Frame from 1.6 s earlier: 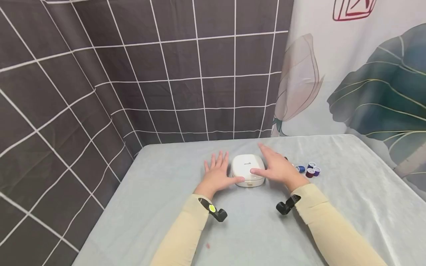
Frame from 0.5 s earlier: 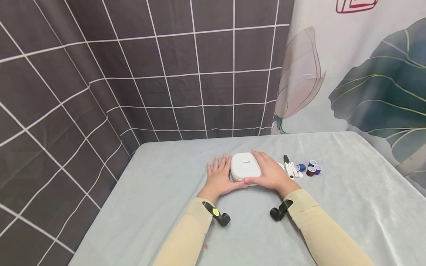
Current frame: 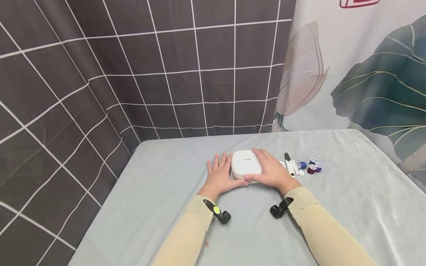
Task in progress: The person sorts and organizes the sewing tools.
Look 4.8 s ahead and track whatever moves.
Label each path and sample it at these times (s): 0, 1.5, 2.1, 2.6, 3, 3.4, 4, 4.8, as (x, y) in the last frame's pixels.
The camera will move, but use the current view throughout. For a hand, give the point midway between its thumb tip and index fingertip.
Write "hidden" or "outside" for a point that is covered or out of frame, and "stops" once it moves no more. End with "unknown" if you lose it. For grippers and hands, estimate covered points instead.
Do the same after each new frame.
white hinged sewing box lid: (246, 163) (247, 155) (247, 146) (245, 140) stops
right hand: (252, 163) (252, 147) (252, 129) (254, 120) (260, 124) (262, 125) (263, 126) (265, 157)

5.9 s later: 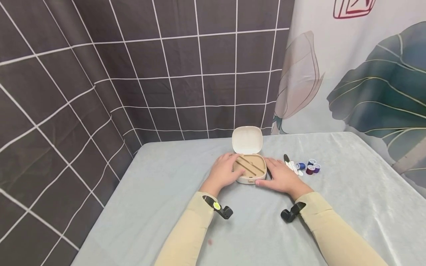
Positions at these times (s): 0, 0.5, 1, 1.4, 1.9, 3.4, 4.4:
tan divided tray: (250, 166) (253, 166) (254, 166) (254, 164) (238, 158) (205, 163) (202, 163)
left hand: (246, 162) (256, 171) (257, 173) (257, 169) (241, 164) (208, 169) (242, 168)

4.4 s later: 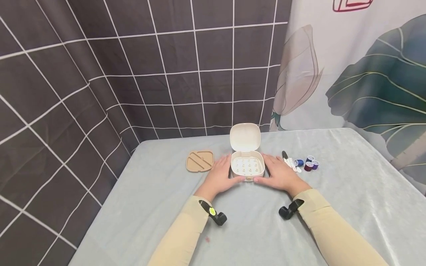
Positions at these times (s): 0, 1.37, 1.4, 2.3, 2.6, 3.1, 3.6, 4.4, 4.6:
blue thread spool: (299, 163) hidden hidden (299, 162) (296, 157) (280, 150) (259, 148) (241, 156) (240, 156)
right hand: (260, 166) (292, 154) (293, 154) (299, 163) (296, 157) (280, 150) (260, 149) (242, 157) (241, 158)

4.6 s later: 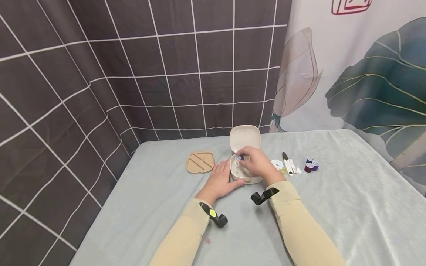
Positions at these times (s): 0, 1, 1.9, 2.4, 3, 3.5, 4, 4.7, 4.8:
right hand: (241, 159) (240, 162) (240, 159) (242, 155) (273, 143) (301, 143) (312, 153) (313, 159) (313, 159)

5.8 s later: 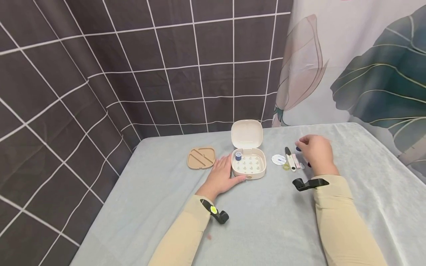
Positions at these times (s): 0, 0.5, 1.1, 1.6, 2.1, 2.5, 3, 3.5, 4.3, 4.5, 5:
navy thread spool: (299, 148) (285, 147) (268, 144) (252, 148) (245, 154) stops
right hand: (303, 143) (288, 142) (269, 139) (253, 142) (246, 151) (245, 154) (245, 155) (245, 155) (246, 155) stops

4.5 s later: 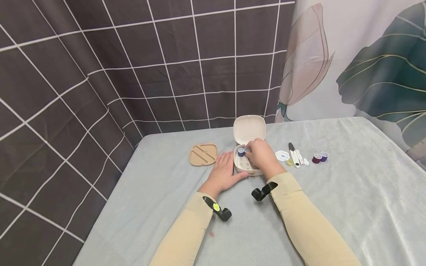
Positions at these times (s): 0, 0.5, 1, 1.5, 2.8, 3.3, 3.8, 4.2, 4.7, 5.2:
purple thread spool: (324, 157) (324, 157) (324, 157) (324, 157) (324, 157) (324, 157) (325, 150) (305, 142) (277, 139) (261, 143)
right hand: (250, 152) (251, 152) (252, 153) (263, 140) (328, 154) (326, 156) (327, 147) (307, 140) (279, 137) (264, 141)

